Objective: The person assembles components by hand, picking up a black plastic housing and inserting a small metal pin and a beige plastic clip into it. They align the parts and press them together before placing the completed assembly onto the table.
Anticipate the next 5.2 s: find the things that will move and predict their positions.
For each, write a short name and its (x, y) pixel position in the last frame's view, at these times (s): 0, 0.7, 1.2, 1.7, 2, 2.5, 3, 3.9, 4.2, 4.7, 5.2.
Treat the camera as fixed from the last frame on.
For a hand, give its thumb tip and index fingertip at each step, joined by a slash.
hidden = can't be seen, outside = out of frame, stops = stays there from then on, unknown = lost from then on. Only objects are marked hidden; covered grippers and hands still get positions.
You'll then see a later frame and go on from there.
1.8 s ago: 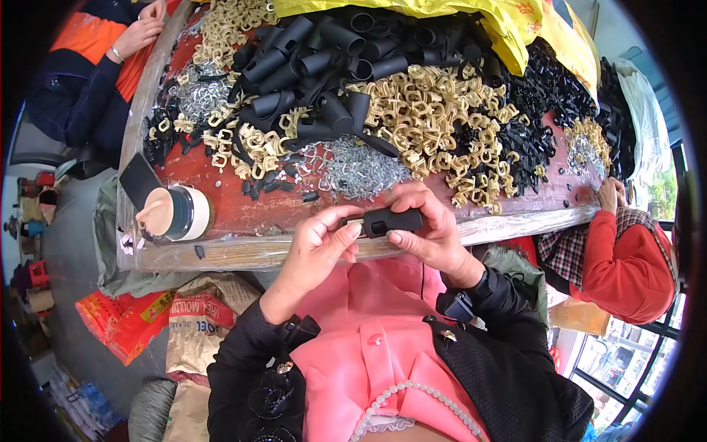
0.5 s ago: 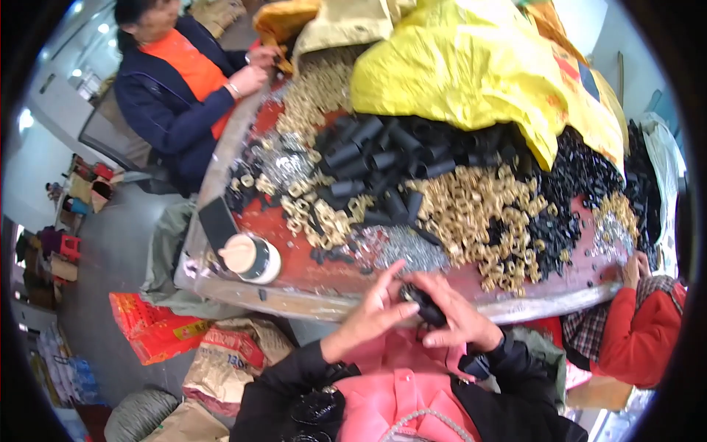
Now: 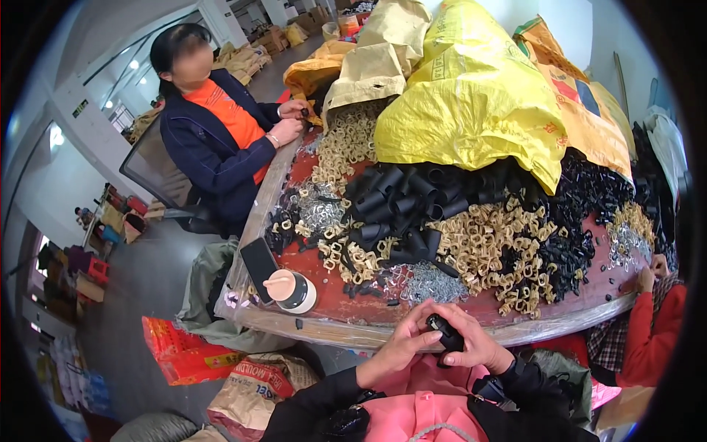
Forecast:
black cylindrical housing: (445, 333) (450, 326) (444, 335) (439, 323) (440, 327) (428, 344) (421, 354) (419, 363) (477, 357) (549, 420) hidden
left hand: (438, 334)/(435, 300) (441, 328)/(443, 305) (439, 333)/(443, 315) (430, 325)/(419, 294) (413, 320)/(418, 300) (408, 305)/(436, 312) (417, 317)/(445, 322) (420, 318)/(444, 319) (443, 337)/(448, 338) (445, 355)/(452, 344) (428, 346)/(435, 335)
right hand: (442, 366)/(435, 305) (450, 342)/(441, 300) (441, 350)/(434, 313) (433, 336)/(439, 305) (435, 341)/(438, 314) (426, 360)/(425, 328) (419, 375)/(414, 343) (413, 374)/(408, 351) (472, 371)/(464, 351) (543, 425)/(553, 417) (513, 358)/(515, 350)

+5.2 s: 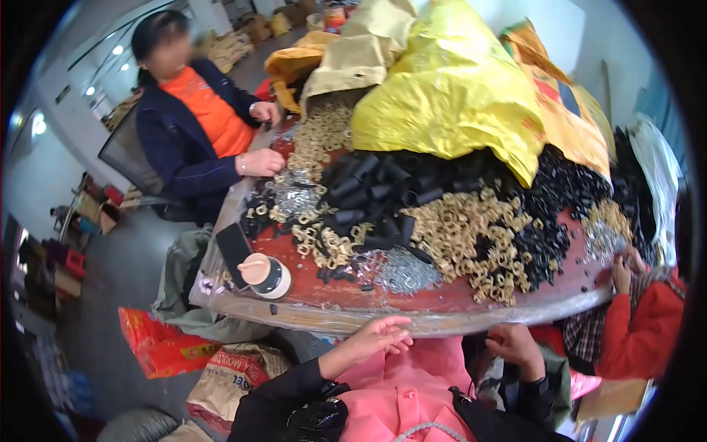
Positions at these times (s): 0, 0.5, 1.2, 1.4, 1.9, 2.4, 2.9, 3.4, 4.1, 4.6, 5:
small metal pin: hidden hidden hidden hidden hidden (422, 301) (417, 305) (412, 309) (414, 313) (419, 310) (439, 315)
left hand: (404, 331)/(410, 321) (395, 310)/(397, 295) (401, 308)/(399, 289) (402, 307)/(400, 290) (407, 307)/(406, 290) (421, 309)/(421, 297) (415, 314)/(416, 309) (406, 309)/(406, 306) (408, 319)/(407, 317) (416, 309)/(413, 309) (434, 310)/(435, 316)
right hand: (490, 345)/(492, 337) (431, 301)/(435, 291) (429, 292)/(432, 289) (428, 293)/(432, 289) (430, 292)/(434, 289) (425, 296)/(426, 300) (418, 309)/(416, 312) (416, 310)/(414, 313) (417, 318)/(420, 314) (424, 315)/(427, 311) (444, 321)/(447, 313)

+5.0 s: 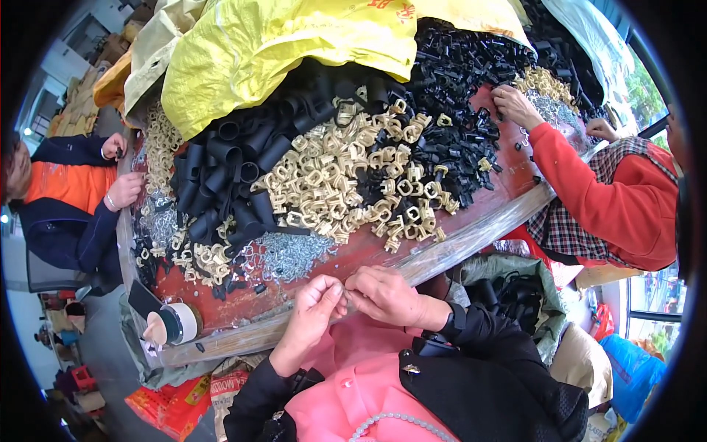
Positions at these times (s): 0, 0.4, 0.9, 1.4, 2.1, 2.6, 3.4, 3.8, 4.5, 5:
small black plastic core: hidden hidden hidden hidden hidden (338, 142) (338, 209) (323, 264) (339, 278) (342, 284)
left hand: (337, 284)/(343, 290) (346, 290)/(351, 279) (328, 290)/(333, 275) (367, 202)/(366, 189) (369, 153)/(367, 140) (341, 152)/(335, 150) (335, 184)/(347, 193) (309, 250)/(327, 249) (329, 289)/(342, 276) (337, 291)/(348, 282)
right hand: (353, 295)/(352, 285) (384, 275)/(386, 271) (373, 276)/(378, 275) (369, 289)/(372, 285) (371, 289)/(372, 284) (361, 294)/(364, 289) (360, 284)/(362, 276) (354, 283)/(357, 273) (350, 297)/(343, 290) (347, 296)/(344, 291)

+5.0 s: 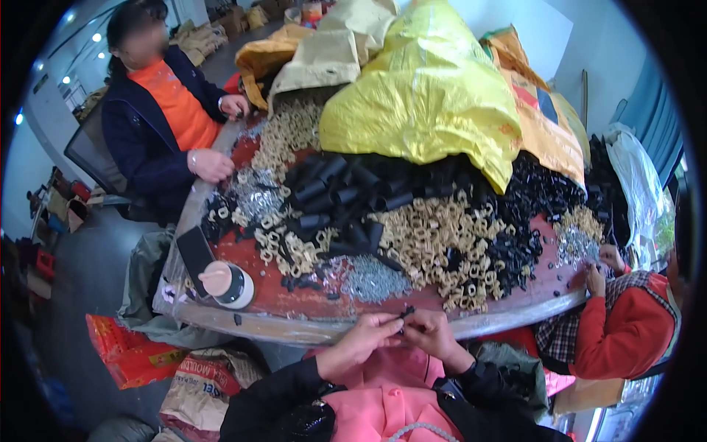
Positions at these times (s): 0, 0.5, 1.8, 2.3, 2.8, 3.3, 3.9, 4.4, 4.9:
small black plastic core: (404, 318) (401, 311) (323, 305) (322, 301) (349, 283) (362, 281) (367, 297) (375, 300) (379, 307)
U-shaped metal clip: hidden hidden hidden hidden (368, 287) (377, 286) (379, 307) (380, 305) hidden
left hand: (398, 322)/(406, 319) (396, 314)/(402, 314) (312, 310)/(324, 303) (310, 306)/(323, 301) (340, 290)/(349, 282) (351, 289)/(361, 281) (351, 305)/(361, 295) (365, 308)/(375, 302) (367, 312)/(378, 308)
right hand: (405, 329)/(404, 323) (405, 323)/(406, 318) (348, 274)/(343, 263) (353, 268)/(354, 263) (377, 280)/(372, 282) (383, 283)/(381, 287) (380, 300)/(379, 305) (388, 302)/(391, 300) (388, 317)/(388, 311)

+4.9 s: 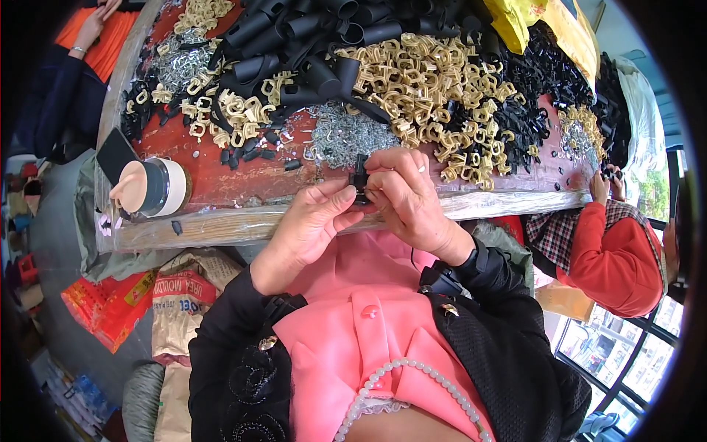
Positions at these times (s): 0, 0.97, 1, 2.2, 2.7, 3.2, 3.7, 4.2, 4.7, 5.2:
small black plastic core: (360, 180) (375, 182) (376, 182) (364, 184) (381, 183) (374, 179) (369, 174) (383, 182) (365, 181) (362, 184)
beige plastic clip: hidden hidden hidden (447, 166) (395, 189) (391, 191) (396, 189) (403, 191) (368, 190) (362, 192)
left hand: (344, 187)/(358, 181) (365, 195)/(373, 177) (365, 196)/(373, 177) (357, 195)/(367, 181) (375, 194)/(387, 181) (361, 187)/(373, 177) (359, 184)/(368, 175) (375, 190)/(381, 177) (351, 190)/(354, 177) (351, 184)/(356, 175)
right hand: (374, 194)/(375, 186) (384, 207)/(386, 197) (385, 207)/(388, 199) (450, 166)/(451, 157) (398, 181)/(392, 174) (392, 199)/(390, 185) (399, 195)/(404, 189) (409, 184)/(407, 185) (386, 188)/(389, 188) (376, 184)/(382, 181)

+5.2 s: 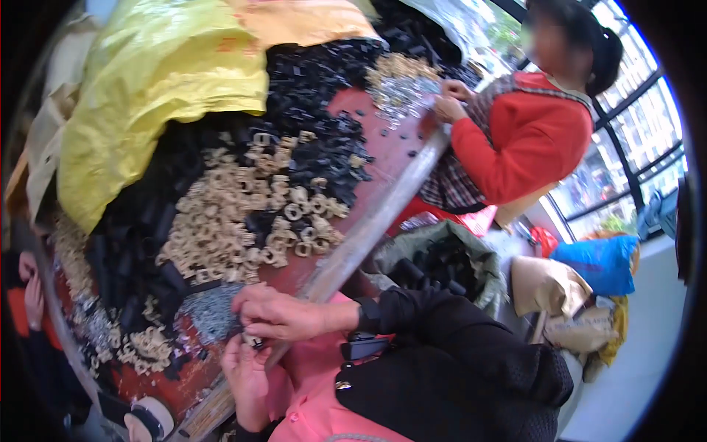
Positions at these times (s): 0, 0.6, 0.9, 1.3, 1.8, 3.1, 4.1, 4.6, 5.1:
small black plastic core: (250, 335) (259, 326) (262, 316) (260, 313) (261, 312) (253, 315) (253, 309) (261, 312) (272, 322)
beige plastic clip: (254, 340) (264, 332) (269, 324) (267, 321) (266, 320) (258, 323) (259, 317) (266, 320) (271, 325)
small black plastic button: hidden hidden hidden hidden hidden hidden (282, 262) (272, 310) (273, 316)
left hand: (246, 339)/(247, 326) (260, 333)/(262, 322) (266, 326)/(269, 314) (263, 324)/(268, 310) (265, 323)/(270, 311) (260, 322)/(259, 314) (254, 319)/(255, 306) (257, 323)/(261, 306) (261, 326)/(273, 307)
right hand: (252, 334)/(256, 325) (300, 287)/(295, 273) (306, 270)/(304, 258) (301, 257)/(295, 245) (302, 256)/(296, 245) (324, 193)/(328, 187) (287, 262)/(272, 250) (278, 309)/(270, 303) (278, 320)/(263, 305)

